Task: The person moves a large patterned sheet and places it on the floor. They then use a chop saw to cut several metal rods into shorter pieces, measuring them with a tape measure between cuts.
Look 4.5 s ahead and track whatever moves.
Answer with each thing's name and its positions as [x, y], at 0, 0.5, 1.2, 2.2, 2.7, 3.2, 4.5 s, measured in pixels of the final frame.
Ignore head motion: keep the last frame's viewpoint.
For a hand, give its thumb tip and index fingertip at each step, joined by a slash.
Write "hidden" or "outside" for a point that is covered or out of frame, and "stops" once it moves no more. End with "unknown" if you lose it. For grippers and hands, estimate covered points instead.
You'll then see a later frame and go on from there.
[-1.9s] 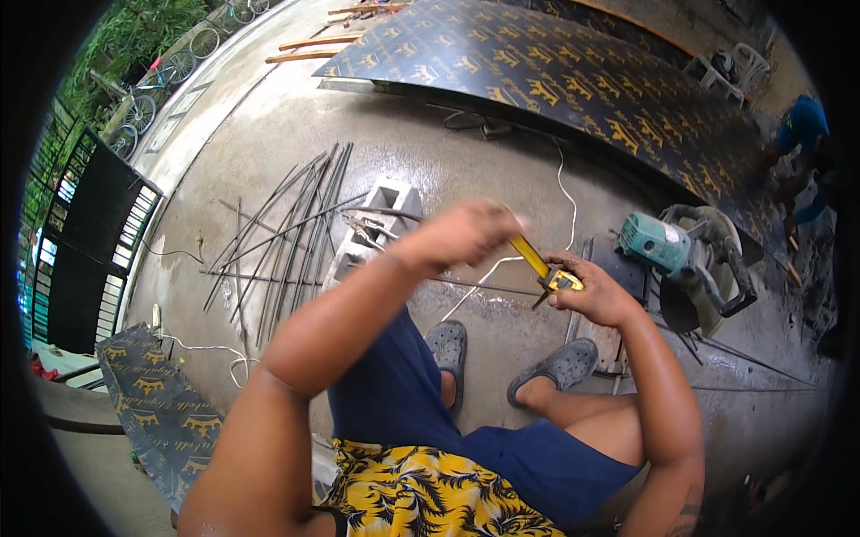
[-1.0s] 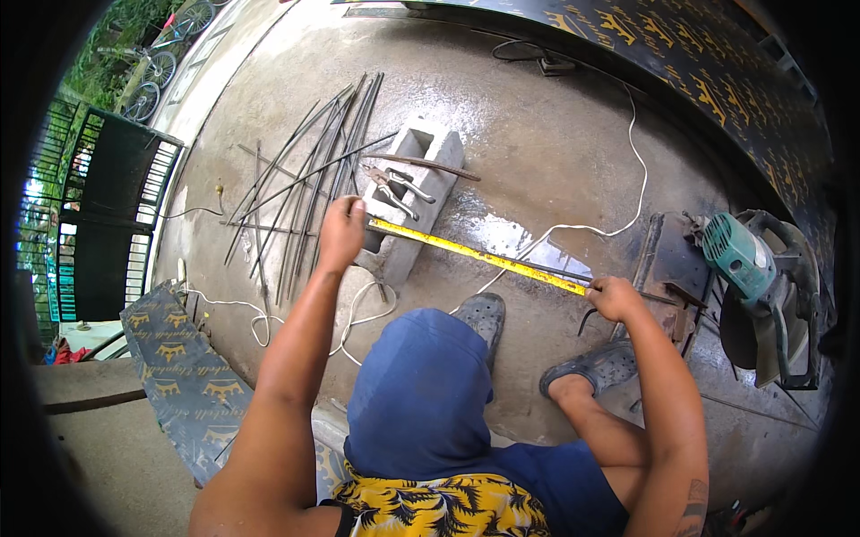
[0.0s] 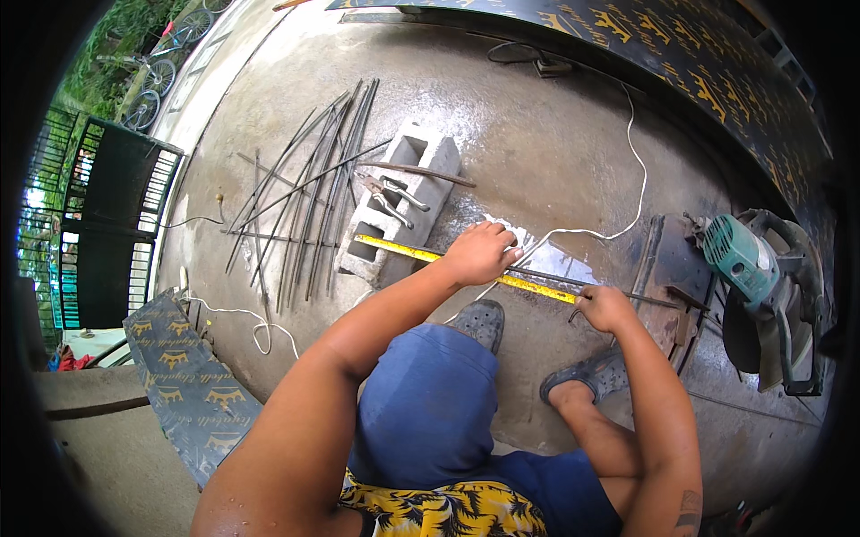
yellow tape measure: [503, 279] [505, 280] [527, 280] [475, 304] [452, 293] [432, 283] [434, 258]
medium-length metal rod: [540, 274] [542, 275] [532, 272] [394, 280] [367, 269] [357, 277] [372, 252]
left hand: [519, 255]/[510, 246] [527, 254]/[515, 249] [484, 268]/[456, 260] [384, 289]/[368, 279] [401, 280]/[377, 270] [299, 286]/[298, 285] [298, 228]/[317, 215]
right hand: [581, 300]/[583, 298] [583, 300]/[585, 297] [628, 316]/[630, 311] [638, 331]/[640, 327] [641, 344]/[643, 341] [636, 340]/[637, 338] [628, 343]/[630, 342]

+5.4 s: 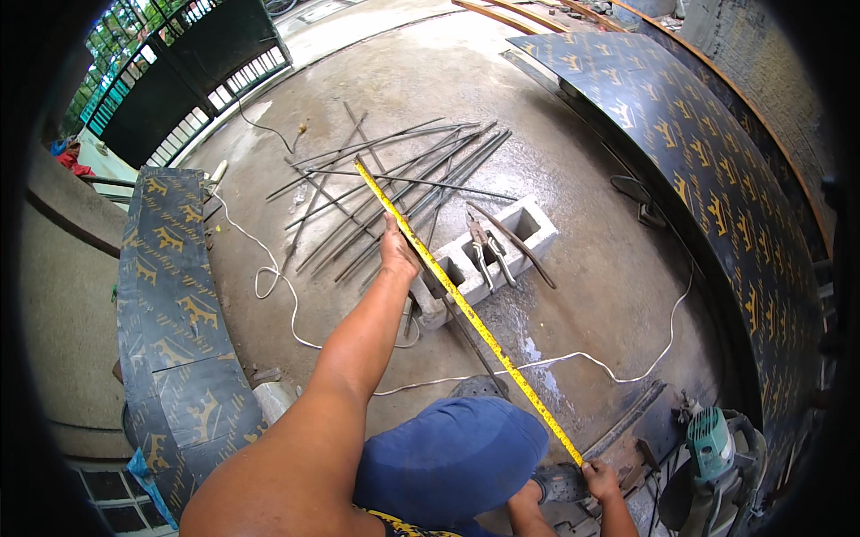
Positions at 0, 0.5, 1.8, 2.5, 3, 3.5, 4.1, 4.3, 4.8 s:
yellow tape measure: [469, 313] [467, 306] [483, 354] [488, 356] [487, 351] [485, 351] [486, 350] [487, 352] [550, 269]
medium-length metal rod: [431, 279] [427, 269] [438, 325] [438, 322] [437, 316] [435, 316] [435, 314] [436, 316] [425, 271]
left hand: [382, 210]/[408, 214] [379, 207]/[401, 219] [357, 182]/[368, 200] [362, 181]/[365, 193] [355, 180]/[361, 196] [356, 181]/[362, 197] [355, 180]/[359, 196] [357, 180]/[362, 200] [353, 198]/[368, 208]
right hand: [585, 466]/[585, 466] [583, 464]/[583, 465] [573, 453]/[573, 451] [577, 449]/[578, 446] [580, 448]/[581, 445] [580, 447]/[581, 445] [580, 447]/[581, 444] [581, 449]/[582, 446] [594, 451]/[590, 458]

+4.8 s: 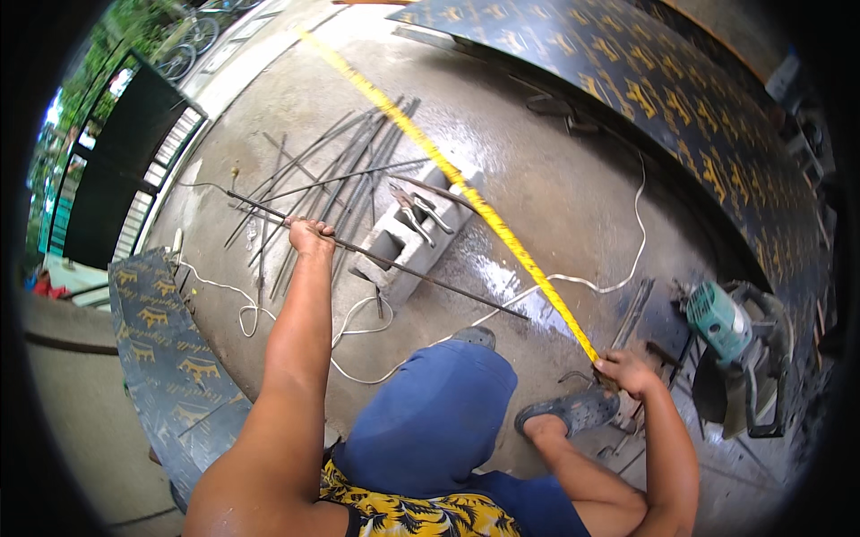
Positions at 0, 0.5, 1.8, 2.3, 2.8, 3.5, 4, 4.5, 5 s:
yellow tape measure: [481, 207] [506, 202] [602, 394] hidden hidden hidden hidden hidden hidden
medium-length metal rod: [374, 255] [299, 235] hidden hidden hidden hidden hidden hidden hidden
short metal rod: hidden hidden hidden hidden [642, 461] [597, 476] [611, 469] [665, 426] [632, 482]
left hand: [285, 216]/[300, 219] [231, 222]/[238, 230] [313, 435]/[313, 416] [297, 423]/[288, 408] [299, 426]/[285, 393] [356, 311]/[341, 277] [343, 177]/[329, 147] [501, 254]/[504, 221] [627, 435]/[615, 427]
right hand: [596, 365]/[596, 373] [616, 385]/[612, 389] [594, 401]/[601, 382] [643, 451]/[654, 424] [645, 476]/[646, 472] [583, 487]/[588, 492] [598, 480]/[599, 480] [662, 429]/[651, 432] [623, 485]/[612, 486]

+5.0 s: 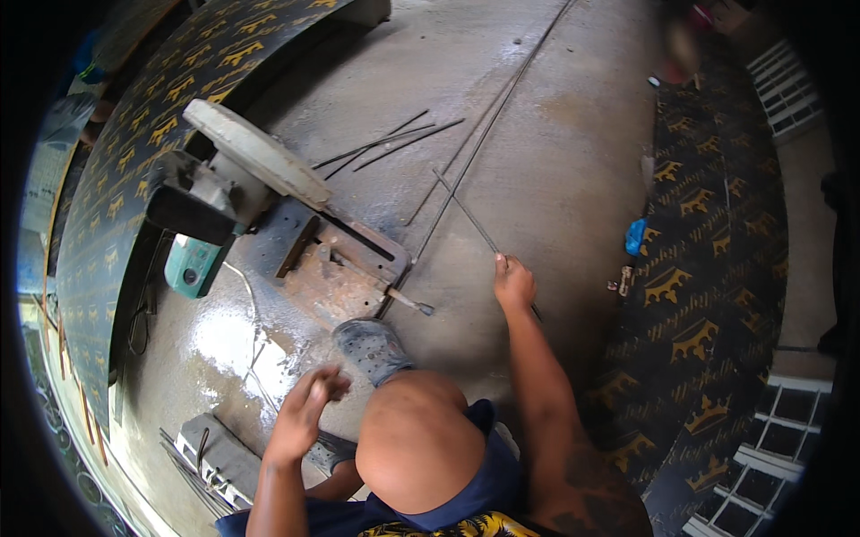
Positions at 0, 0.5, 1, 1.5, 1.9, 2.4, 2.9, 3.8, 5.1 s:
short metal rod: [492, 247] [504, 274] [497, 272] stops
long metal rod: [489, 128] [489, 128] [490, 123] [311, 190] [260, 253] [229, 317] [204, 357] [246, 302] [245, 319]
teal chop saw: [228, 208] [228, 208] [228, 208] [228, 208] [228, 208] [228, 208] [228, 208] [231, 210] [285, 233]
left hand: [317, 383]/[330, 372] [328, 375]/[330, 367] [344, 349]/[339, 341] [331, 315]/[326, 330] [245, 352]/[245, 361] [246, 382]/[245, 389] [242, 395]/[241, 399] stops
right hand: [499, 256]/[503, 264] [482, 256]/[494, 261] [444, 240]/[445, 252] [350, 371]/[354, 376] [378, 344]/[378, 344] [460, 291]/[464, 291] [468, 290]/[471, 294] [193, 188]/[218, 173] [299, 244]/[313, 194]

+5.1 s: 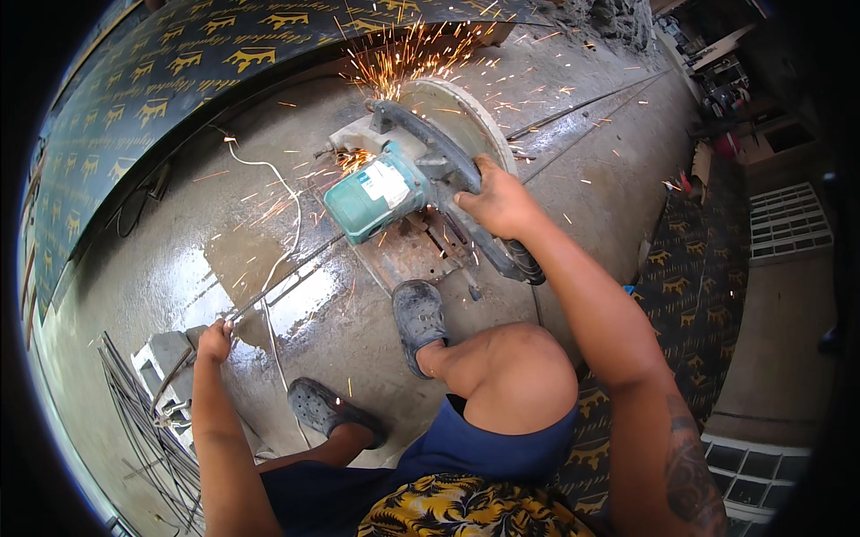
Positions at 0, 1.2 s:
right hand: [461, 198]/[478, 166] [465, 221]/[485, 187]

